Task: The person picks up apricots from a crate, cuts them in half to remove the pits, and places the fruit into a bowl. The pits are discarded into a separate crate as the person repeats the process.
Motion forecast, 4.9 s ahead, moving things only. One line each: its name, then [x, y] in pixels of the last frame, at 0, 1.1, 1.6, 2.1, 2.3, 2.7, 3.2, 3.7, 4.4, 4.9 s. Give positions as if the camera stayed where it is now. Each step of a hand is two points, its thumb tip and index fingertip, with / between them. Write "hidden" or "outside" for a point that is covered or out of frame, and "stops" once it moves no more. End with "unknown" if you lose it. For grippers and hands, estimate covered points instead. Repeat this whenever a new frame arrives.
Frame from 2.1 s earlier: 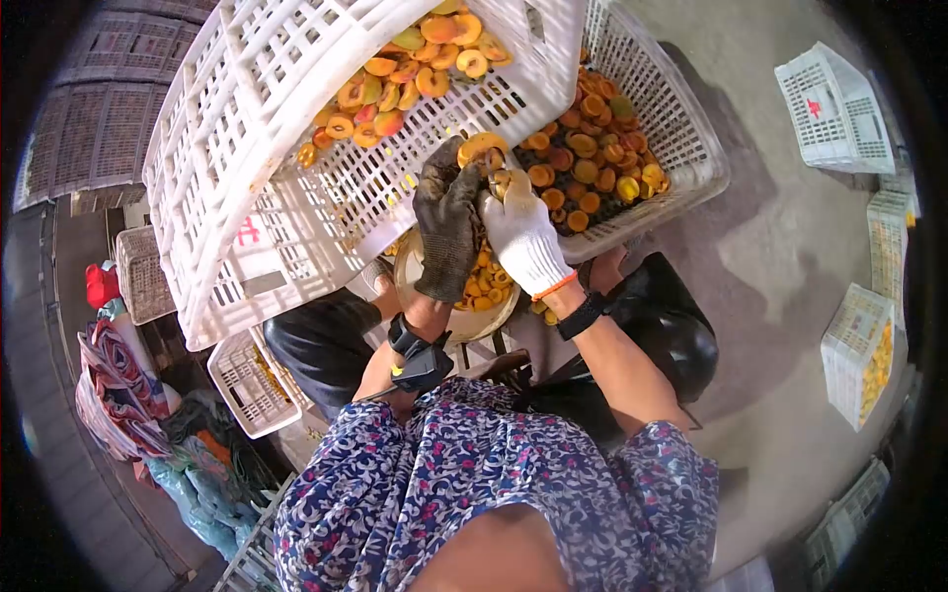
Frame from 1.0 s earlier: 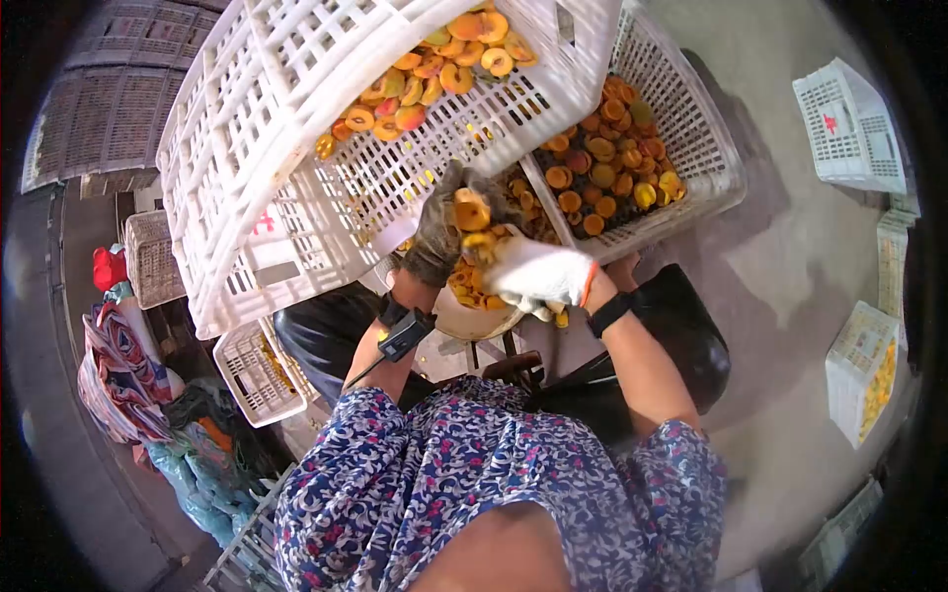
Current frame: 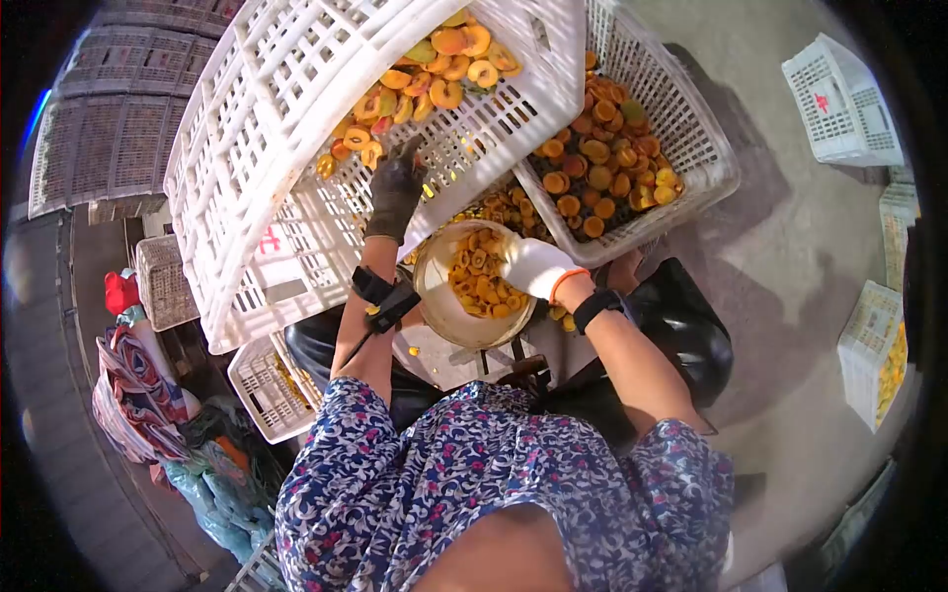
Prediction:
small metal pitting knife: [498, 253] [497, 194] [494, 189] [498, 218] [490, 210] [487, 233] [483, 290] [498, 261] [500, 244] [504, 202]
red-blushed apricot half: hidden [484, 190] [485, 179] [486, 198] [476, 199] [481, 209] [442, 204] hidden hidden hidden
left hand: [424, 167]/[417, 141] [455, 187]/[484, 164] [443, 170]/[484, 156] [473, 172]/[503, 191] [437, 181]/[479, 173] [464, 184]/[497, 201] [417, 179]/[451, 180] [445, 117]/[442, 93] [455, 119]/[454, 102] [456, 160]/[457, 148]
right hand: [501, 261]/[508, 247] [503, 238]/[510, 234] [498, 217]/[509, 214] [499, 236]/[518, 259] [492, 235]/[507, 258] [493, 254]/[505, 267] [483, 311]/[498, 313] [501, 292]/[516, 290] [499, 268]/[510, 258] [505, 215]/[519, 214]

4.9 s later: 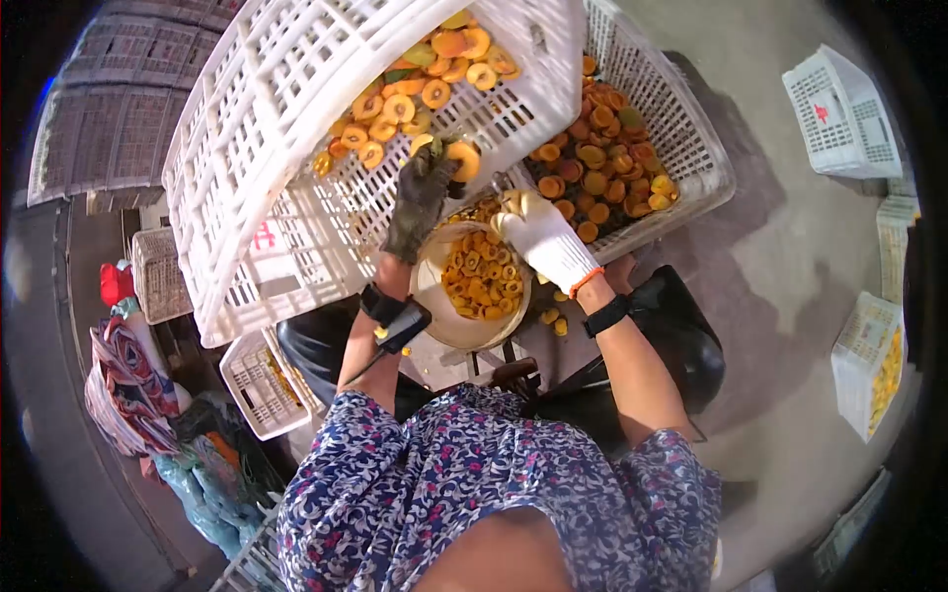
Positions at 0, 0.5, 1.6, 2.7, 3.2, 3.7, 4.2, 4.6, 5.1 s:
small metal pitting knife: [501, 204] [504, 185] [465, 239] [498, 193] [494, 194] [492, 216] [481, 284] [493, 261] [492, 207]
orange apricot half: [461, 161] [492, 169] [468, 202] hidden hidden hidden hidden hidden hidden
yellow apricot half: [422, 145] [433, 147] [433, 147] [462, 183] [482, 184] [477, 197] [456, 199] hidden hidden
greenish-yellow apricot half: [418, 121] [418, 121] [418, 121] [418, 121] [418, 121] [418, 121] [418, 121] [422, 150] [426, 178]
left hand: [454, 162]/[456, 150] [485, 183]/[473, 161] [419, 159]/[461, 167] [461, 182]/[456, 162] [485, 197]/[483, 162] [451, 185]/[495, 176] [443, 178]/[472, 177] [424, 140]/[437, 117] [418, 176]/[415, 164]
right hand: [501, 217]/[514, 217] [503, 217]/[512, 206] [467, 254]/[487, 279] [507, 215]/[519, 206] [500, 225]/[513, 211] [495, 235]/[513, 236] [487, 312]/[504, 324] [499, 277]/[512, 273] [491, 228]/[506, 224]

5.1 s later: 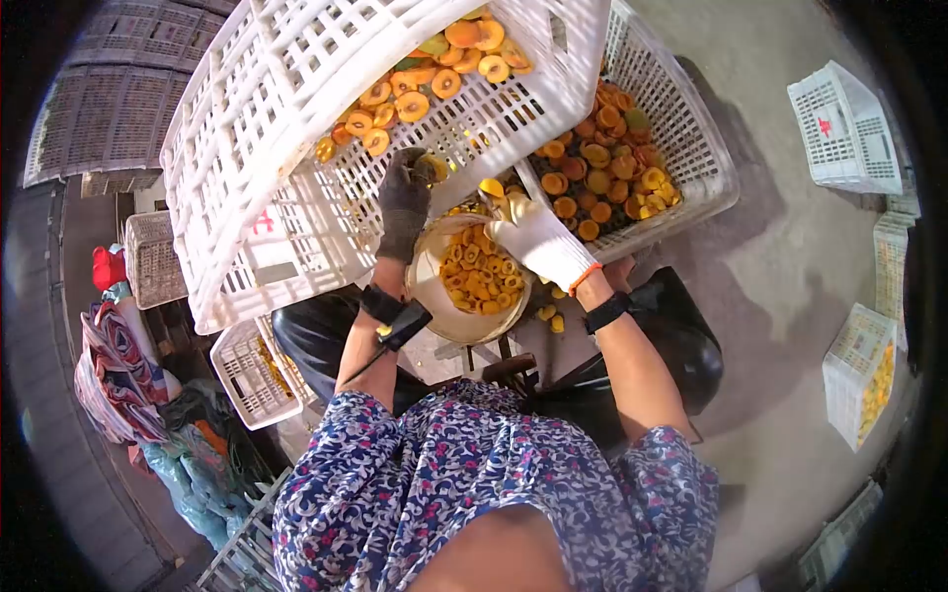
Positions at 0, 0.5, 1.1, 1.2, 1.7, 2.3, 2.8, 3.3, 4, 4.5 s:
small metal pitting knife: [499, 201] [506, 191] [490, 203] [486, 202] [475, 249] [486, 266] [506, 172] [522, 174] [488, 219] [497, 209]
greenish-yellow apricot half: [431, 169] [482, 173] [485, 190] [478, 191] [461, 222] hidden hidden hidden hidden hidden
orange apricot half: [412, 107] [412, 107] [412, 107] [412, 107] [412, 107] [460, 131] [494, 151] [516, 160] [478, 194] [432, 200]
left hand: [423, 166]/[421, 154] [480, 181]/[484, 160] [455, 172]/[497, 169] [457, 180]/[495, 171] [441, 178]/[471, 216] [413, 110]/[385, 91] [490, 165]/[489, 142] [510, 176]/[498, 152] [451, 162]/[494, 176] [403, 174]/[436, 176]
right hand: [498, 223]/[512, 219] [504, 213]/[516, 203] [494, 228]/[501, 230] [493, 224]/[506, 223] [478, 267]/[484, 280] [486, 290]/[503, 288] [503, 203]/[514, 193] [519, 202]/[532, 193] [485, 237]/[503, 242] [513, 298]/[519, 301]

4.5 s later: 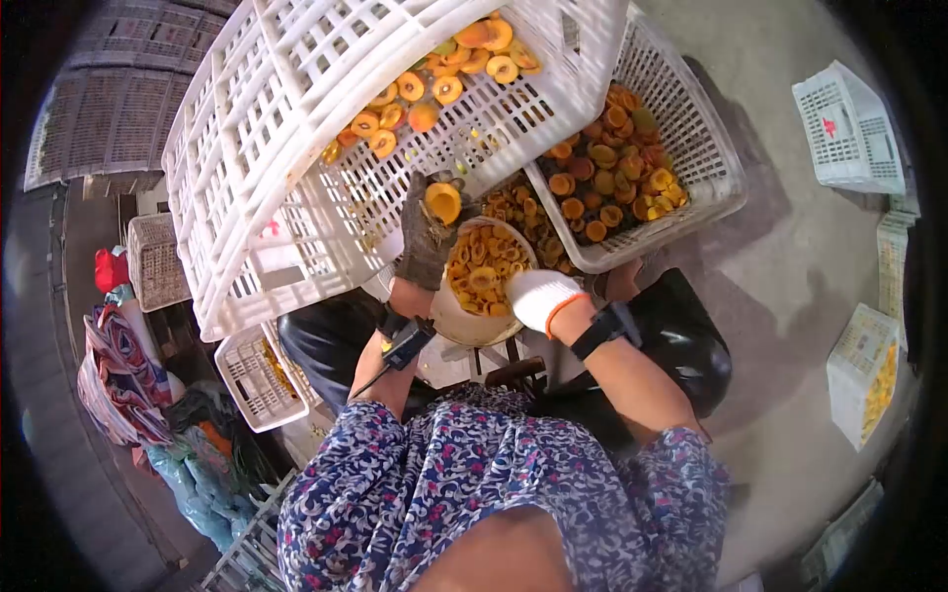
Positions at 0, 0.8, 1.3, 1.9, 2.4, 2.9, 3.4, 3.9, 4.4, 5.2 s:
small metal pitting knife: [508, 211] [523, 195] [525, 181] [509, 213] [487, 299] [499, 260] [507, 191] [511, 194] [501, 209] [503, 262]
orange apricot half: [447, 89] [488, 139] [514, 169] [500, 194] [465, 170] hidden hidden hidden hidden hidden
orange apricot half: [422, 117] [422, 117] [422, 117] [422, 117] [422, 117] [453, 132] [483, 168] [503, 180] [495, 189] [562, 147]
left hand: [411, 176]/[444, 178] [492, 137]/[487, 123] [516, 186]/[508, 153] [472, 164]/[516, 174] [439, 142]/[473, 142] [454, 138]/[448, 110] [458, 167]/[484, 145] [470, 161]/[518, 152] [461, 160]/[504, 166] [402, 136]/[414, 126]
right hand: [523, 300]/[528, 304] [522, 207]/[535, 197] [531, 204]/[547, 195] [512, 233]/[520, 242] [486, 323]/[504, 317] [503, 278]/[516, 276] [514, 212]/[527, 197] [513, 223]/[523, 216] [505, 230]/[512, 248] [512, 282]/[516, 282]

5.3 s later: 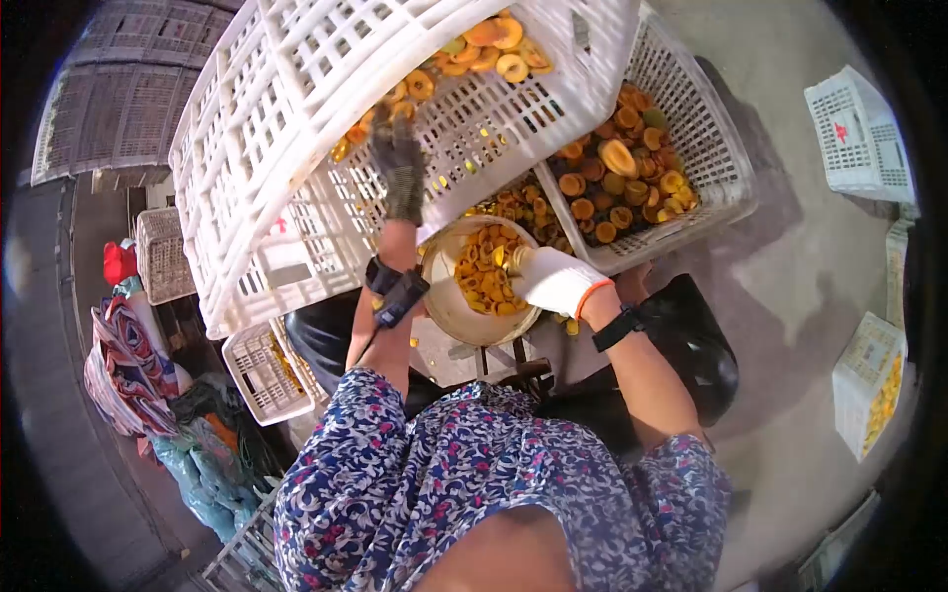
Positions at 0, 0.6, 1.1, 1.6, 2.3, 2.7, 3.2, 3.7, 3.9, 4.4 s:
small metal pitting knife: [510, 262] [511, 220] [519, 188] [507, 215] [506, 289] [506, 256] [521, 182] [524, 186] [525, 190] [522, 209]
orange apricot half: [397, 143] [454, 167] [508, 177] [500, 196] [511, 158] hidden hidden hidden hidden hidden
red-blushed apricot half: [403, 110] [403, 110] [403, 110] [403, 110] [403, 110] [440, 133] [491, 170] [508, 170] [520, 173] [515, 192]
left hand: [395, 127]/[387, 118] [445, 168]/[452, 151] [505, 194]/[494, 160] [468, 159]/[521, 175] [427, 122]/[435, 109] [418, 140]/[408, 121] [488, 179]/[488, 150] [513, 187]/[505, 145] [496, 176]/[515, 153] [485, 172]/[517, 172]
right hand: [521, 284]/[527, 285] [517, 241]/[522, 239] [517, 222]/[530, 204] [512, 237]/[519, 242] [508, 308]/[519, 306] [512, 274]/[524, 269] [520, 210]/[536, 201] [525, 217]/[533, 211] [523, 223]/[524, 211] [515, 231]/[523, 231]

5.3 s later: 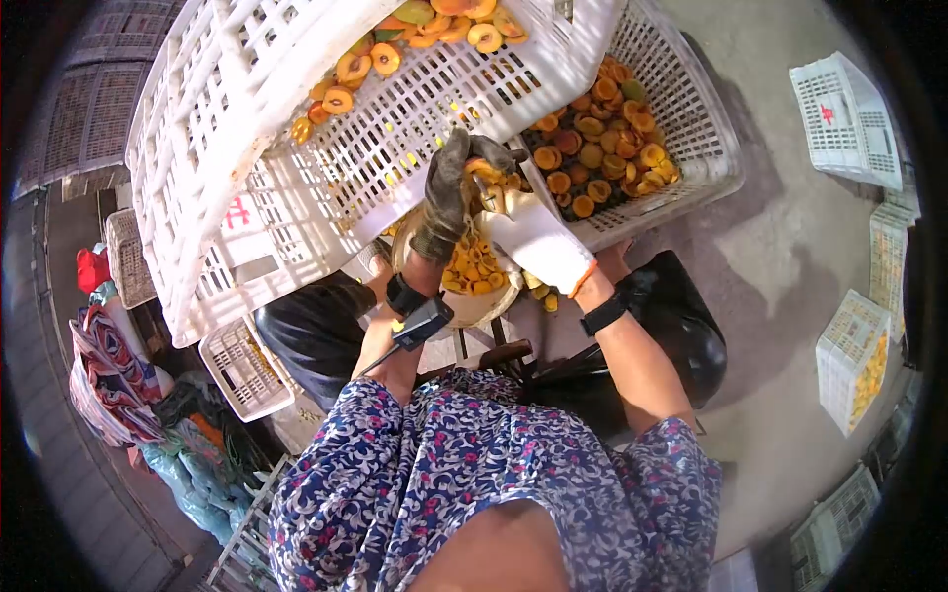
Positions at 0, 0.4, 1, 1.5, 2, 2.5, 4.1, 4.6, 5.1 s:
small metal pitting knife: [490, 194] [472, 232] [481, 256] [480, 259] [481, 241] [499, 162] [465, 254] [487, 253] [480, 172]
red-blushed apricot half: [486, 173] [468, 193] [561, 107] hidden hidden hidden hidden hidden hidden
orange apricot half: [385, 59] [385, 59] [385, 59] [403, 96] [423, 137] [483, 149] [441, 177] hidden hidden
yellow apricot half: hidden hidden hidden hidden [373, 86] [373, 86] [373, 86] [407, 111] [456, 152]
left hand: [453, 128]/[495, 153] [446, 145]/[477, 179] [461, 80]/[466, 52] [394, 64]/[387, 47] [413, 131]/[419, 114] [477, 161]/[464, 129] [420, 145]/[453, 151] [386, 93]/[370, 67] [433, 157]/[450, 124]
right hand: [491, 205]/[499, 216] [476, 227]/[497, 253] [483, 280]/[498, 274] [484, 282]/[490, 278] [486, 271]/[492, 261] [497, 193]/[513, 183] [469, 273]/[468, 269] [495, 274]/[507, 273] [484, 209]/[499, 195]

